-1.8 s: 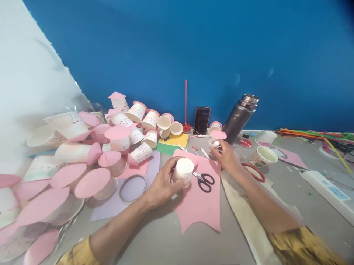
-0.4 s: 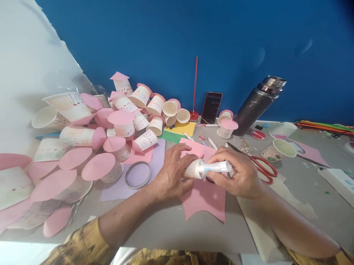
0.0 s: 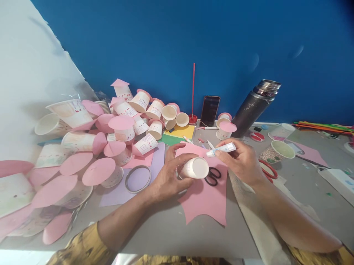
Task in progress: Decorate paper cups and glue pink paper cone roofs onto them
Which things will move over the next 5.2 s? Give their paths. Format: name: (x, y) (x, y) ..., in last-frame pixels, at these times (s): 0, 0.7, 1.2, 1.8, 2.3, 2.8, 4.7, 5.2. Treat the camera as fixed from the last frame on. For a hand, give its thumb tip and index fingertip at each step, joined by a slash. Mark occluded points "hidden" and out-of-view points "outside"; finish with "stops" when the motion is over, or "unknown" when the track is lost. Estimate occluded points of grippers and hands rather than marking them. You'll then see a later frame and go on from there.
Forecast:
decorated white paper cup: (194, 169) (190, 166) (196, 175) (198, 180) (197, 173) (191, 168) hidden hidden
white glue tube: (222, 149) (219, 161) (215, 165) (217, 173) (221, 154) (219, 162) (223, 142) (226, 143)
left hand: (190, 179)/(198, 161) (193, 175)/(195, 159) (194, 184)/(201, 168) (195, 188)/(205, 173) (193, 182)/(200, 164) (195, 175)/(192, 162) unknown
right hand: (216, 152)/(219, 152) (213, 164)/(215, 164) (209, 169)/(210, 168) (211, 174)/(211, 174) (215, 156)/(217, 157) (213, 166)/(214, 165) (222, 146)/(224, 144) (225, 151)/(231, 141)

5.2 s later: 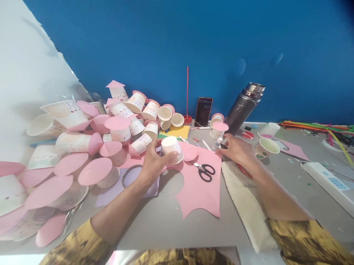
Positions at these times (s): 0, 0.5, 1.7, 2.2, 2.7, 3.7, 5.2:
decorated white paper cup: hidden (175, 151) (187, 175) stops
pink paper cone roof: (190, 152) (198, 154) (189, 166) (190, 165) (187, 165) (177, 171) (175, 171)
right hand: (219, 149)/(223, 140) (201, 150)/(201, 152) (195, 158)/(194, 156) (197, 156)/(197, 156) (192, 167)/(189, 158) (190, 182)/(185, 158) (188, 170)/(182, 154)

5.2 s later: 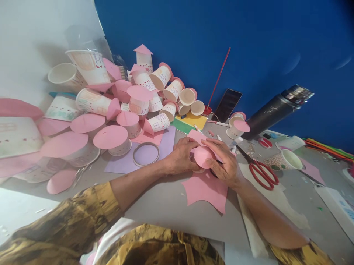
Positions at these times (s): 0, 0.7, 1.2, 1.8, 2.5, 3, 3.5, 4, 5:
decorated white paper cup: (198, 164) (197, 165) (197, 165) (198, 165) (199, 167) (200, 166) (200, 165) (200, 164) (208, 136)
pink paper cone roof: (204, 157) (204, 156) (203, 157) (203, 157) (204, 156) (204, 156) (204, 154) (203, 153) (203, 116)
left hand: (205, 171)/(204, 151) (194, 155)/(201, 145) (203, 146)/(192, 152) (204, 147)/(192, 151) (204, 159)/(204, 148) (204, 158)/(205, 149) (204, 160)/(204, 149) (204, 159)/(203, 145) (200, 125)/(206, 112)
right hand: (206, 160)/(202, 142) (213, 156)/(208, 143) (209, 156)/(208, 149) (209, 156)/(206, 150) (214, 152)/(212, 152) (213, 154)/(213, 153) (208, 160)/(210, 151) (207, 159)/(209, 148) (221, 148)/(218, 147)

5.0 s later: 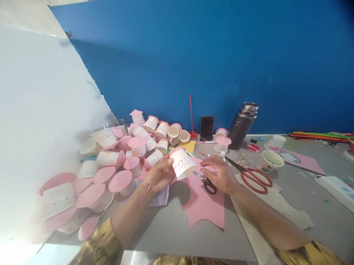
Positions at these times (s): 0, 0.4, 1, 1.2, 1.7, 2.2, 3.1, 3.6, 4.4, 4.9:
decorated white paper cup: (183, 164) (180, 160) (185, 154) (187, 155) (184, 157) (188, 150) (186, 153) (187, 150) (186, 152) (182, 158)
pink paper cone roof: (176, 152) (173, 146) (176, 144) (179, 144) (176, 147) (182, 140) (176, 147) (177, 145) (180, 142) (175, 148)
left hand: (174, 159)/(180, 147) (169, 154)/(175, 146) (172, 148)/(181, 138) (159, 141)/(174, 135) (162, 138)/(180, 143) (159, 138)/(176, 140) (173, 145)/(178, 143) (173, 146)/(177, 142) (168, 143)/(173, 144) (166, 144)/(172, 143)
right hand: (203, 168)/(202, 168) (201, 169)/(206, 173) (201, 152)/(206, 163) (202, 154)/(207, 164) (199, 154)/(204, 165) (199, 152)/(207, 163) (193, 153)/(200, 167) (192, 150)/(200, 164) (196, 154)/(198, 164) (197, 158)/(194, 163)

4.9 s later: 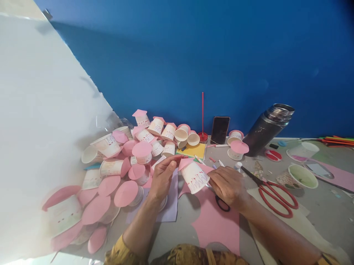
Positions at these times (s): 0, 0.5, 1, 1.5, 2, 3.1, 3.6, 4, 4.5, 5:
decorated white paper cup: (195, 177) (194, 179) (195, 179) (195, 180) (193, 178) (193, 177) (193, 177) (219, 155) (205, 156) (208, 153)
pink paper cone roof: (186, 163) (185, 165) (186, 166) (186, 166) (184, 165) (185, 164) (185, 163) (204, 144) (196, 145) (202, 138)
left hand: (176, 161)/(182, 157) (181, 165)/(184, 157) (183, 166)/(184, 157) (183, 167)/(183, 158) (180, 165)/(183, 156) (181, 164)/(183, 157) (176, 161)/(181, 156) (175, 160)/(175, 166) (207, 180)/(204, 189) (209, 166)/(209, 171)
right hand: (212, 176)/(209, 181) (211, 177)/(212, 187) (212, 176)/(212, 186) (211, 177)/(211, 185) (210, 177)/(212, 189) (209, 176)/(212, 186) (211, 176)/(211, 185) (219, 163)/(218, 170) (213, 165)/(213, 177) (229, 159)/(223, 165)

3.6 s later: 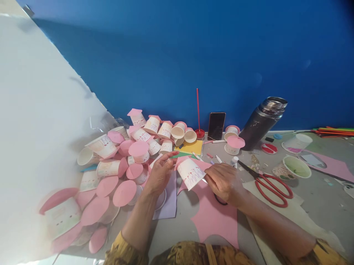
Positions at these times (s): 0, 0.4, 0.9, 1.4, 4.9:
decorated white paper cup: (190, 173) (215, 151) (202, 154) (208, 150) (145, 116)
pink paper cone roof: (182, 160) (200, 141) (193, 142) (199, 135) (138, 107)
left hand: (172, 158)/(178, 153) (171, 157)/(172, 163) (203, 175)/(200, 185) (205, 162)/(205, 167) unknown
right hand: (208, 172)/(208, 180) (215, 158)/(214, 165) (209, 161)/(210, 172) (225, 154)/(219, 160) (204, 173)/(207, 179)

